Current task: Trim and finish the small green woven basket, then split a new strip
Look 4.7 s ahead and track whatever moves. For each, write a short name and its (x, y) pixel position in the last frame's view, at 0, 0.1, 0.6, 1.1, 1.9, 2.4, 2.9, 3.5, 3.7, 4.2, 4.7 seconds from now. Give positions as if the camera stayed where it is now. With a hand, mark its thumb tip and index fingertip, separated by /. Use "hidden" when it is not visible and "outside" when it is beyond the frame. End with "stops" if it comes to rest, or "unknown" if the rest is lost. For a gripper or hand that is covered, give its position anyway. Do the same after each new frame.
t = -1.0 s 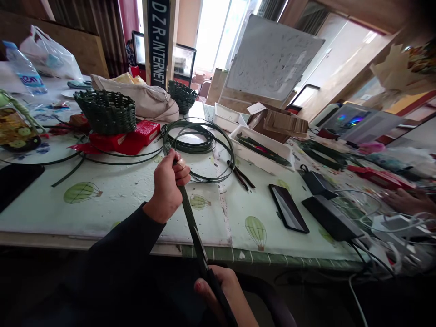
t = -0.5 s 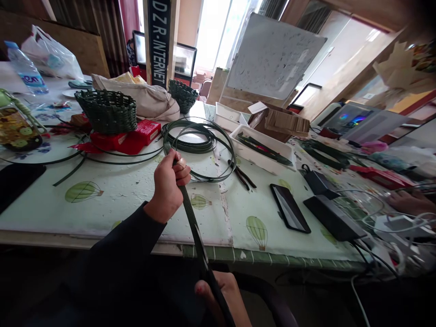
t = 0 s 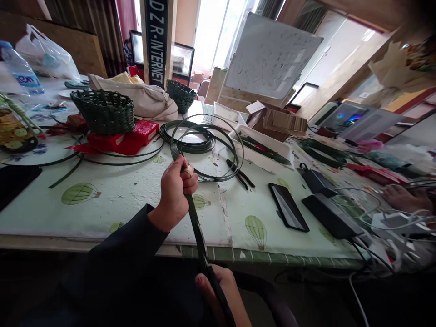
long green plastic strip: (176, 154) (176, 155) (180, 156) (181, 157) (186, 158) (176, 153) (178, 156) (183, 158) (182, 158) (166, 142) (175, 144)
black-handled scissors: (209, 272) (208, 271) (210, 270) (210, 272) (213, 269) (212, 272) (211, 274) (212, 270) (213, 273) (220, 277) (225, 202)
left hand: (185, 156)/(185, 167) (184, 156)/(184, 167) (192, 160)/(190, 173) (192, 163)/(191, 175) (195, 164)/(193, 176) (182, 156)/(182, 166) (186, 160)/(187, 171) (192, 164)/(192, 175) (192, 164)/(192, 175) (164, 144)/(162, 147) (184, 147)/(188, 145)

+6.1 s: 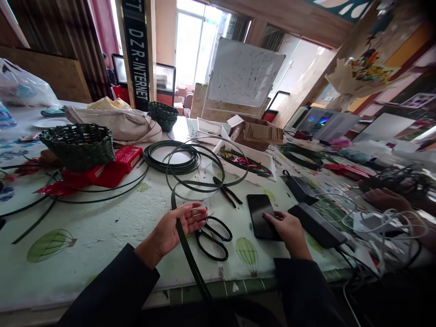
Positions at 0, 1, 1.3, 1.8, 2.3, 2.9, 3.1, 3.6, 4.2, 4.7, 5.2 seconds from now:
black smartphone: (264, 217) (205, 224) (205, 225) (203, 222) (203, 222) (205, 224) (207, 226) (241, 231) (245, 223) (266, 218) (265, 212)
left hand: (192, 206)/(201, 204) (192, 206)/(194, 207) (194, 206)/(196, 207) (190, 202)/(196, 202) (191, 203)/(197, 202) (190, 202)/(200, 202) (192, 204)/(206, 204) (195, 204)/(205, 200) (191, 204)/(201, 201) (191, 205)/(200, 202) (178, 195)/(189, 201)
right hand: (262, 211)/(270, 213) (214, 236)/(216, 218) (214, 231)/(221, 212) (200, 252)/(199, 238) (203, 246)/(200, 231) (220, 237)/(207, 224) (223, 235)/(211, 226) (258, 236)/(246, 233) (266, 239)/(262, 233) (285, 228)/(278, 229) (257, 236)/(252, 232)

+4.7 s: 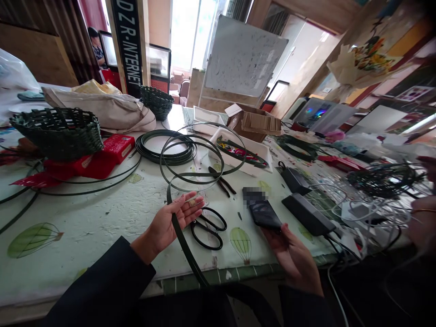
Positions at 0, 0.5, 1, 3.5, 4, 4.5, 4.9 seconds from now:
long green plastic strip: (170, 195) (162, 186) (151, 173) (168, 167) (168, 173) (162, 172) (167, 176)
black-handled scissors: (204, 224) (204, 224) (197, 223) hidden hidden (191, 324) (192, 319)
left hand: (185, 196)/(195, 192) (172, 186)/(183, 192) (160, 178)/(169, 168) (181, 171)/(185, 169) (183, 179)/(185, 179) (175, 178)/(177, 178) (182, 182)/(185, 187)
right hand: (280, 217)/(272, 218) (252, 226)/(247, 221) (202, 231)/(204, 218) unknown

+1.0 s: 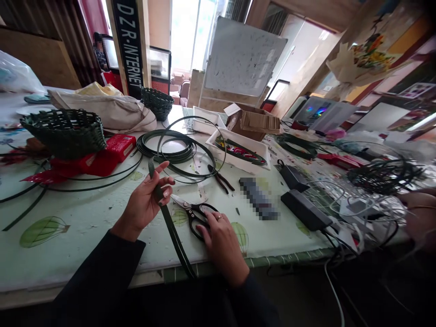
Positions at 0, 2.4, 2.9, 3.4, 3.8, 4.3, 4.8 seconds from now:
long green plastic strip: (152, 169) (167, 163) (168, 168) (162, 168) (166, 171) (166, 173) (163, 170)
black-handled scissors: (195, 214) hidden hidden (197, 289) (198, 285) (199, 280) (196, 280)
left hand: (160, 174)/(169, 164) (180, 166)/(183, 165) (181, 174)/(184, 174) (174, 173)/(176, 173) (181, 177)/(183, 181) (179, 178)/(182, 184) (173, 172)/(176, 181)

